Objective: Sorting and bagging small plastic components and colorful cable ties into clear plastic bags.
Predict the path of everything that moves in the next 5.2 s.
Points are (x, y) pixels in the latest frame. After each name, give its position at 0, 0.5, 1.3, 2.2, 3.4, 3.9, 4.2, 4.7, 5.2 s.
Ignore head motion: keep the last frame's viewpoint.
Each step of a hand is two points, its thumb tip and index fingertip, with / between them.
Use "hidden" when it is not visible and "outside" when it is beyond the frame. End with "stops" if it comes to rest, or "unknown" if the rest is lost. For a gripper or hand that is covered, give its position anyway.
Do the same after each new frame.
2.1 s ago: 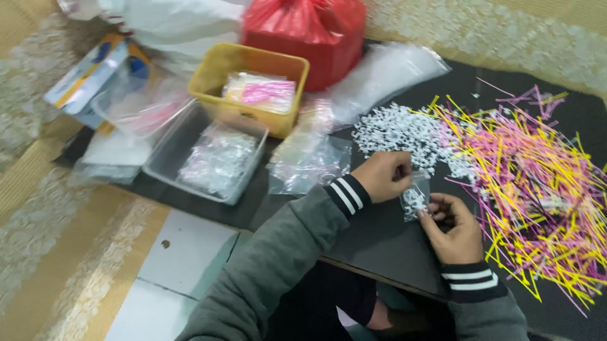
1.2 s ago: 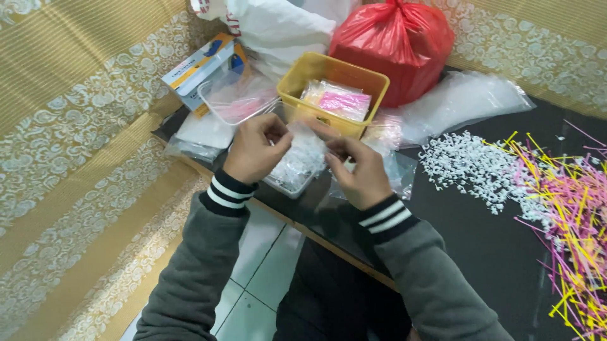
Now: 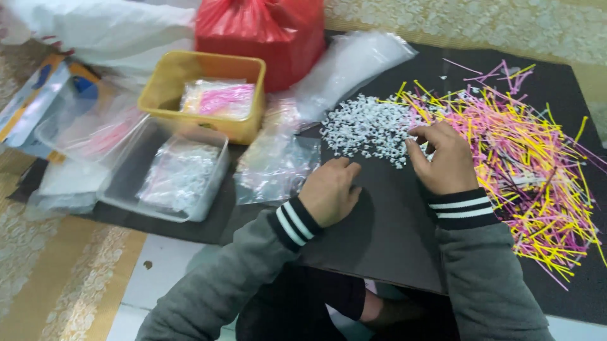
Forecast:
left hand: (354, 191)/(354, 178) (396, 171)/(397, 166) (457, 138)/(461, 137) (435, 130)/(439, 129) (440, 138)/(441, 139) (444, 134)/(446, 135) (516, 133)/(517, 129) (513, 127)/(520, 135) (488, 101)/(502, 106)
right hand: (409, 142)/(411, 132) (407, 158)/(404, 152) (486, 197)/(484, 191) (415, 173)/(423, 176) (537, 159)/(546, 151) (547, 155)/(550, 152) (550, 150)/(548, 149) (508, 170)/(503, 171) (541, 158)/(539, 155)

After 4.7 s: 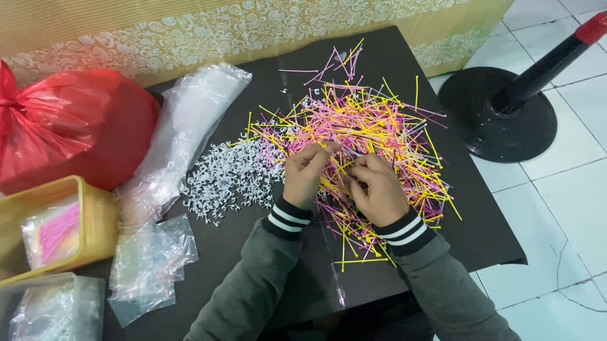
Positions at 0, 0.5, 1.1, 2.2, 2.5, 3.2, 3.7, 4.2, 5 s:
bunch of white cable ties: (372, 171) (372, 171) (372, 171) (372, 171) (372, 171) (372, 171) (366, 144) stops
left hand: (331, 147)/(340, 152) (299, 133)/(313, 132) (304, 139)/(318, 139) (335, 155)/(345, 149) (337, 150)/(343, 133) (359, 168)/(364, 153) (358, 158)/(360, 170) (363, 160)/(366, 175) (351, 156)/(360, 143)
right hand: (351, 178)/(349, 179) (391, 137)/(390, 133) (381, 143)/(382, 142) (360, 142)/(356, 126) (382, 167)/(375, 163) (382, 154)/(385, 158) (380, 146)/(378, 115) (369, 137)/(369, 133) (376, 137)/(373, 126)

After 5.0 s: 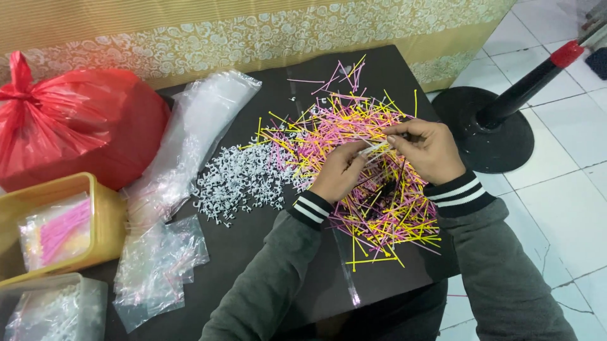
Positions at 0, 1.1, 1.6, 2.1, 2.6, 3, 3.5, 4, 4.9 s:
bunch of white cable ties: (375, 149) (345, 139) (360, 141) (327, 127) (320, 125) (315, 125) (349, 143) (343, 144) (324, 129)
left hand: (364, 155)/(371, 145) (340, 130)/(352, 128) (363, 146)/(373, 151) (330, 130)/(340, 135) (322, 130)/(333, 132) (320, 130)/(330, 134) (371, 150)/(372, 148) (358, 148)/(361, 150) (328, 129)/(340, 141)
right hand: (388, 138)/(385, 129) (367, 159)/(359, 159) (374, 130)/(377, 104) (385, 174)/(380, 171) (338, 195)/(338, 196) (357, 172)/(350, 170) (365, 159)/(361, 166) (372, 158)/(364, 170) (377, 175)/(376, 172)

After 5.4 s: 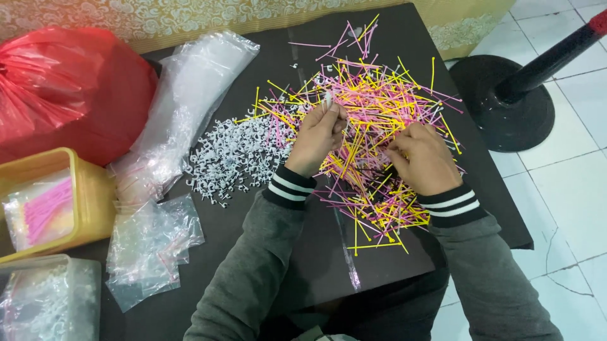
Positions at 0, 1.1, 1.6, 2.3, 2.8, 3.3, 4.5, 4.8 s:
bunch of white cable ties: (327, 102) (357, 112) (344, 109) (366, 131) (377, 131) (366, 124) (372, 133) (366, 135)
left hand: (333, 102)/(348, 116) (360, 115)/(371, 125) (347, 111)/(361, 121) (382, 140)/(378, 150) (386, 136)/(387, 151) (373, 135)/(377, 138) (374, 145)/(376, 151) (373, 143)/(378, 148)
right hand: (391, 153)/(391, 148) (399, 158)/(395, 155) (401, 142)/(402, 142) (380, 154)/(373, 152) (404, 132)/(399, 105) (388, 141)/(381, 127) (392, 142)/(386, 136) (396, 136)/(388, 130)

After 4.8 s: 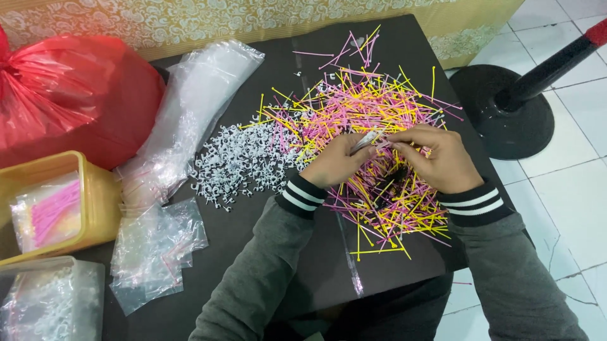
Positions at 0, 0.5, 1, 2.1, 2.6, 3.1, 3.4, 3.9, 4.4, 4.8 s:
bunch of white cable ties: (364, 142) (366, 131) (310, 99) (325, 111) (347, 128) (337, 124) (343, 132) (338, 124) (338, 120) (343, 122)
left hand: (371, 150)/(375, 155) (366, 138)/(372, 152) (318, 118)/(323, 111) (336, 125)/(343, 125) (364, 144)/(364, 143) (361, 139)/(361, 130) (367, 143)/(365, 137) (361, 132)/(361, 135) (359, 124)/(360, 132) (359, 127)/(361, 137)
right hand: (393, 143)/(385, 138) (384, 136)/(372, 114) (336, 176)/(342, 157) (381, 155)/(384, 160) (370, 159)/(372, 161) (373, 159)/(372, 164) (370, 156)/(370, 163) (388, 143)/(385, 148) (398, 137)/(406, 138) (394, 140)/(401, 143)

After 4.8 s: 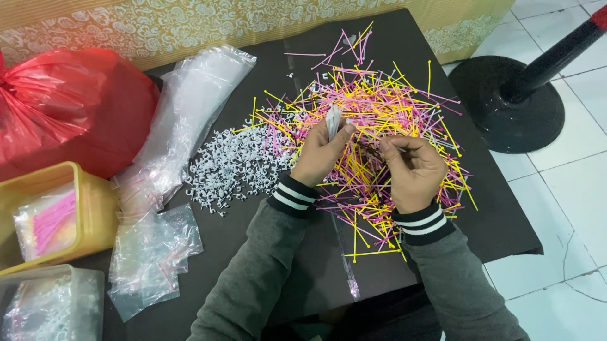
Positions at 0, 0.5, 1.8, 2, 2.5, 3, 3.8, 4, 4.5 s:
bunch of white cable ties: (333, 122) (333, 127) (293, 107) (286, 102) (281, 96) (295, 92) (356, 140) (331, 118) (304, 104)
left hand: (349, 126)/(352, 137) (365, 128)/(364, 134) (301, 103)/(311, 122) (293, 99)/(304, 118) (288, 92)/(302, 110) (302, 90)/(316, 109) (369, 141)/(363, 156) (341, 118)/(346, 134) (312, 103)/(323, 122)
right hand: (383, 139)/(391, 141) (365, 148)/(369, 150) (366, 147)/(370, 138) (365, 147)/(370, 141) (368, 150)/(372, 138) (381, 128)/(377, 123) (394, 117)/(343, 116) (383, 116)/(388, 114) (376, 137)/(378, 133)

